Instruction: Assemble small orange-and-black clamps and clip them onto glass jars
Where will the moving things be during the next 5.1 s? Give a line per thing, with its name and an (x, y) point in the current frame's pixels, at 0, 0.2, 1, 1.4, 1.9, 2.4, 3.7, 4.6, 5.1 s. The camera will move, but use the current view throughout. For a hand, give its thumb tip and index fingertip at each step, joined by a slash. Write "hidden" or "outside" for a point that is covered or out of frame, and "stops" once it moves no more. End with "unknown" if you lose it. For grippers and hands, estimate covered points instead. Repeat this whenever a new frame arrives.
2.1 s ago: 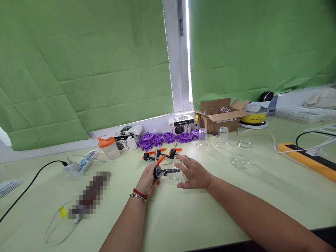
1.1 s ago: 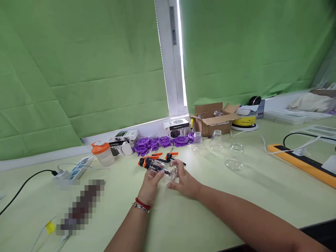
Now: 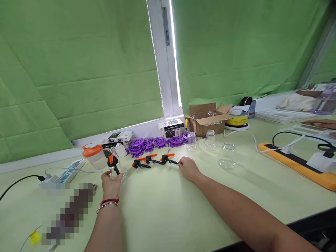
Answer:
clear glass jar: (228, 156) (228, 156) (228, 156) (225, 156) (201, 158) (176, 171) (173, 175) (166, 173) (166, 171)
orange-and-black clamp top: (169, 160) (168, 160) (149, 169) (147, 169) (146, 169) (151, 171) (157, 175) (151, 174) (152, 174)
left hand: (123, 171)/(111, 172) (122, 171)/(107, 171) (151, 168)/(149, 170) (150, 167)/(147, 170) (147, 166)/(147, 169) (153, 169)/(151, 171) (157, 172)/(158, 175) (153, 170)/(152, 173) (153, 170)/(153, 172)
right hand: (180, 163)/(179, 166) (180, 162)/(179, 164) (185, 150)/(190, 137) (212, 154)/(234, 143) (198, 164)/(198, 150) (187, 176)/(175, 162) (177, 186)/(175, 164) (173, 169)/(170, 159) (173, 169)/(169, 162)

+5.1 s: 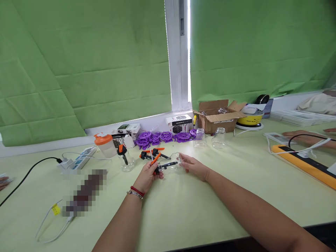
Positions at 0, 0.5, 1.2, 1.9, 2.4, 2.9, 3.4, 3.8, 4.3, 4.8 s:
right hand: (180, 162)/(176, 156) (182, 155)/(180, 167) (183, 154)/(177, 162) (184, 154)/(178, 163) (182, 157)/(178, 162) (183, 168)/(178, 153) (183, 160)/(179, 152) (182, 157)/(179, 164) (183, 166)/(178, 154) (182, 161)/(178, 153)

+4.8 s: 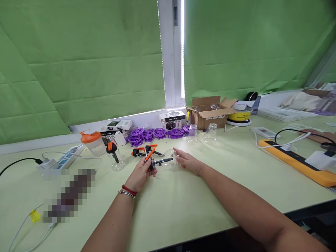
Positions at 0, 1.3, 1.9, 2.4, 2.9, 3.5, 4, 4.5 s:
clear glass jar: (166, 160) (167, 162) (168, 162) (167, 162) (166, 160) (96, 172) (102, 173) (105, 167)
orange-and-black clamp top: (152, 161) (152, 163) (153, 163) (152, 162) (151, 155) (83, 159) (96, 160) (100, 156)
left hand: (152, 159)/(153, 160) (154, 160)/(154, 162) (155, 161)/(153, 162) (155, 161)/(154, 161) (155, 162)/(153, 155) (104, 162)/(84, 160) (107, 164)/(95, 162) (113, 161)/(93, 159)
right hand: (175, 158)/(171, 150) (175, 164)/(171, 151) (174, 160)/(171, 153) (174, 160)/(171, 154) (176, 158)/(171, 153) (174, 156)/(171, 149) (170, 160)/(169, 153) (159, 158)/(161, 155)

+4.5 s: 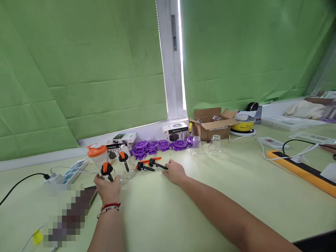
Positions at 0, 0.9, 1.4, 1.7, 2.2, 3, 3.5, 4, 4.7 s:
clear glass jar: (196, 146) (196, 146) (197, 145) (195, 147) (182, 166) (177, 177) stops
orange-and-black clamp top: (155, 163) (156, 174) (154, 172) (154, 172) (150, 172) (160, 178) stops
left hand: (119, 174)/(100, 173) (159, 171)/(156, 173) (158, 170)/(155, 172) (157, 170)/(154, 173) (151, 167)/(151, 173) (160, 171)/(160, 177) (160, 172)/(159, 177) (163, 174)/(161, 177) (160, 173)/(160, 177)
right hand: (164, 171)/(166, 168) (176, 170)/(177, 165) (192, 153)/(202, 143) (192, 154)/(199, 145) (192, 173)/(184, 158) (185, 185)/(174, 169) (182, 190)/(177, 167) (180, 164)/(177, 165) (181, 170)/(177, 173)

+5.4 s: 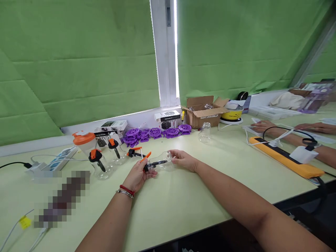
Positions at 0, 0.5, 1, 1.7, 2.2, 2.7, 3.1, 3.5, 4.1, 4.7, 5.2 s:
right hand: (170, 160)/(166, 154) (173, 166)/(169, 147) (170, 158)/(167, 158) (172, 166)/(167, 151) (171, 151)/(165, 154) (169, 157)/(166, 157) (170, 165)/(166, 148) (169, 166)/(165, 151) (170, 151)/(164, 158) (168, 160)/(165, 157) (170, 171)/(165, 150)

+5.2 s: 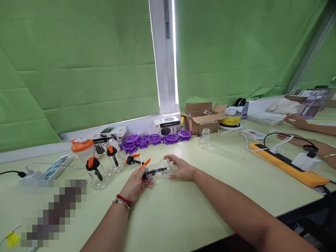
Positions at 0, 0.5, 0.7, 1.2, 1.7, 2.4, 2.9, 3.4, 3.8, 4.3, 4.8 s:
clear glass jar: (161, 169) (162, 169) (162, 169) (162, 170) (163, 170) (120, 174) (115, 178) stops
orange-and-black clamp top: (146, 172) (148, 173) (148, 172) (147, 172) (146, 171) (115, 160) (110, 163) stops
orange-and-black clamp top: (133, 160) (133, 160) (133, 160) (133, 160) (133, 160) (133, 160) (133, 160) (133, 160) (141, 163) (145, 165) (147, 169)
left hand: (148, 166)/(150, 170) (151, 167)/(151, 171) (149, 166)/(151, 171) (149, 167)/(149, 169) (147, 167)/(148, 169) (125, 165)/(117, 164) (120, 166)/(99, 166) (141, 170)/(144, 161) (155, 174)/(157, 169) (144, 167)/(146, 161) (148, 172)/(145, 163)

